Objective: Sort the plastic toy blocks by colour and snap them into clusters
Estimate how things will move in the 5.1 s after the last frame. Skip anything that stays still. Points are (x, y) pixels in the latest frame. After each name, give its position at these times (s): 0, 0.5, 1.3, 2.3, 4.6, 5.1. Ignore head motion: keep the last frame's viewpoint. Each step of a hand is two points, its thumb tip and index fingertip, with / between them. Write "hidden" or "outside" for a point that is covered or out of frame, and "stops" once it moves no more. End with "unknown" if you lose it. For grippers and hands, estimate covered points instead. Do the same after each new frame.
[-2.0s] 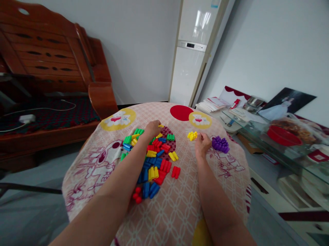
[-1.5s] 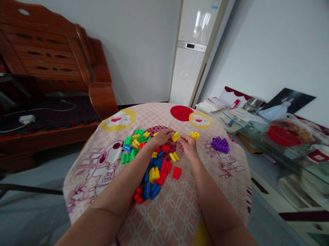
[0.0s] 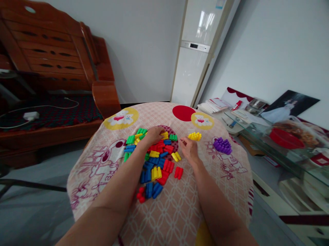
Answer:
yellow toy block: (164, 135) (178, 138) (201, 139) hidden hidden hidden
left hand: (163, 136)/(166, 133) (177, 137)/(177, 136) (157, 126)/(157, 124) (137, 138)/(140, 135) (142, 137)/(144, 134) (140, 142)/(140, 140)
right hand: (180, 141)/(178, 142) (180, 139)/(179, 134) (203, 140)/(201, 139) (204, 137)/(202, 135) unknown

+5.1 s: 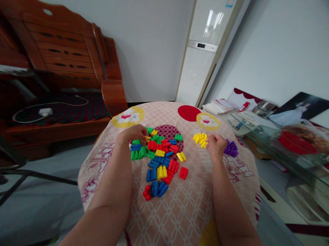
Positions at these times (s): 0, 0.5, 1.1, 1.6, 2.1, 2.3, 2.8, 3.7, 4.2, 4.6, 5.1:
yellow toy block: (154, 133) (154, 133) (154, 133) (154, 133) (156, 132) (168, 128) (192, 136) hidden hidden hidden hidden
yellow toy block: (147, 139) (182, 135) (203, 138) (201, 143) hidden hidden hidden hidden hidden hidden hidden
yellow toy block: (160, 153) (160, 153) (160, 153) (160, 153) (160, 153) (160, 153) (160, 153) (160, 153) (158, 152) (183, 134) (200, 142)
left hand: (146, 140)/(146, 138) (180, 136)/(182, 134) (171, 130)/(174, 127) (150, 130)/(153, 127) (154, 133)/(155, 130) (166, 131)/(167, 129) (181, 136)/(185, 133) (160, 135)/(162, 133) (161, 133)/(163, 131) stops
right hand: (210, 134)/(209, 140) (195, 136)/(193, 137) (203, 136)/(203, 137) (202, 142)/(202, 141) (210, 135)/(209, 137) (205, 135)/(203, 136) (194, 137)/(192, 137) (175, 146)/(176, 146) (160, 155)/(161, 156) (185, 139)/(184, 139) (204, 141)/(201, 141)

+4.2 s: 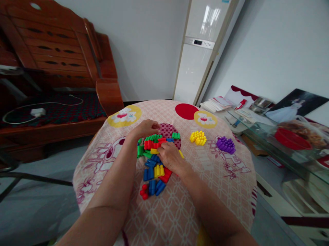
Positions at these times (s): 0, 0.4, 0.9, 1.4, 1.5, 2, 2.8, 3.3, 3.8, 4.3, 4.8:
yellow toy block: (155, 151) (180, 133) (197, 140) (187, 140) (185, 140) (187, 138) (191, 135) (192, 136) hidden hidden hidden
yellow toy block: (181, 154) (181, 154) (181, 154) (181, 154) (181, 154) (181, 154) (181, 154) (181, 154) (181, 154) (177, 153) (207, 142)
right hand: (157, 154)/(158, 155) (182, 137)/(181, 138) (201, 139)/(199, 139) (192, 141)/(192, 143) (185, 144)/(186, 146) (188, 141)/(190, 142) (189, 137)/(190, 140) (191, 137)/(192, 138) (186, 138)/(184, 138) (175, 156)/(175, 150) (209, 145)/(207, 142)

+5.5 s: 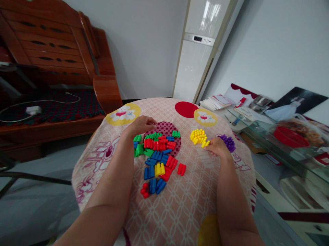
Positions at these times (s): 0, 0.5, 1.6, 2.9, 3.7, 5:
yellow toy block: (159, 169) (159, 169) (156, 165) (210, 135) (210, 136) (207, 137)
right hand: (205, 148)/(207, 150) (207, 146)/(208, 148) (154, 174)/(157, 162) (212, 136)/(209, 139) (216, 134)/(213, 136) (208, 138)/(206, 135)

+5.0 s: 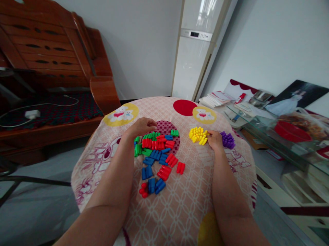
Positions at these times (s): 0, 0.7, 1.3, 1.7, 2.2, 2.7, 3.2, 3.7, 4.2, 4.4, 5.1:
red toy block: (144, 190) (144, 190) (144, 190) (144, 190) (144, 190) (156, 165) hidden hidden hidden hidden hidden
left hand: (155, 129)/(157, 127) (155, 129)/(157, 127) (152, 127)/(154, 125) (149, 126)/(149, 124) (137, 115)/(138, 115) (133, 121)/(134, 118) (150, 138)/(155, 134) (136, 140)/(140, 135) (139, 143)/(143, 138) stops
right hand: (207, 135)/(206, 133) (210, 131)/(208, 134) (209, 132)/(205, 137) (211, 130)/(208, 133) (168, 152)/(167, 147) (162, 166)/(159, 155) (180, 165)/(176, 155) (167, 165)/(168, 155) (155, 168)/(158, 161) (150, 172)/(155, 164) (171, 164)/(169, 156)

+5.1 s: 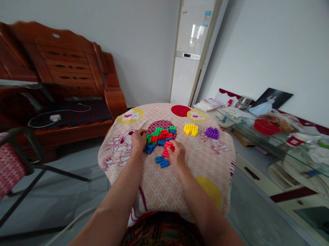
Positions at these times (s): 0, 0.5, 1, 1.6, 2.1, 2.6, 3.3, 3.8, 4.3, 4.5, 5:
blue toy block: (150, 148) (150, 148) (152, 149) (215, 145) (219, 142) stops
blue toy block: hidden hidden hidden (161, 142) (161, 142) (157, 142) (174, 138) (187, 143) (218, 142) stops
left hand: (144, 133)/(147, 131) (144, 134)/(147, 131) (144, 134)/(147, 131) (144, 134)/(146, 131) (146, 133)/(149, 130) (155, 141)/(157, 142) (174, 138)/(173, 138) (181, 146)/(182, 142) (172, 142)/(174, 141) (172, 142)/(174, 141) (164, 134)/(166, 132)
right hand: (169, 147)/(168, 141) (152, 158)/(151, 151) (155, 154)/(151, 151) (216, 147)/(217, 147) (218, 144)/(220, 145) (222, 144)/(223, 145) (200, 144)/(199, 145) (190, 147)/(189, 150) (217, 145)/(217, 147) stops

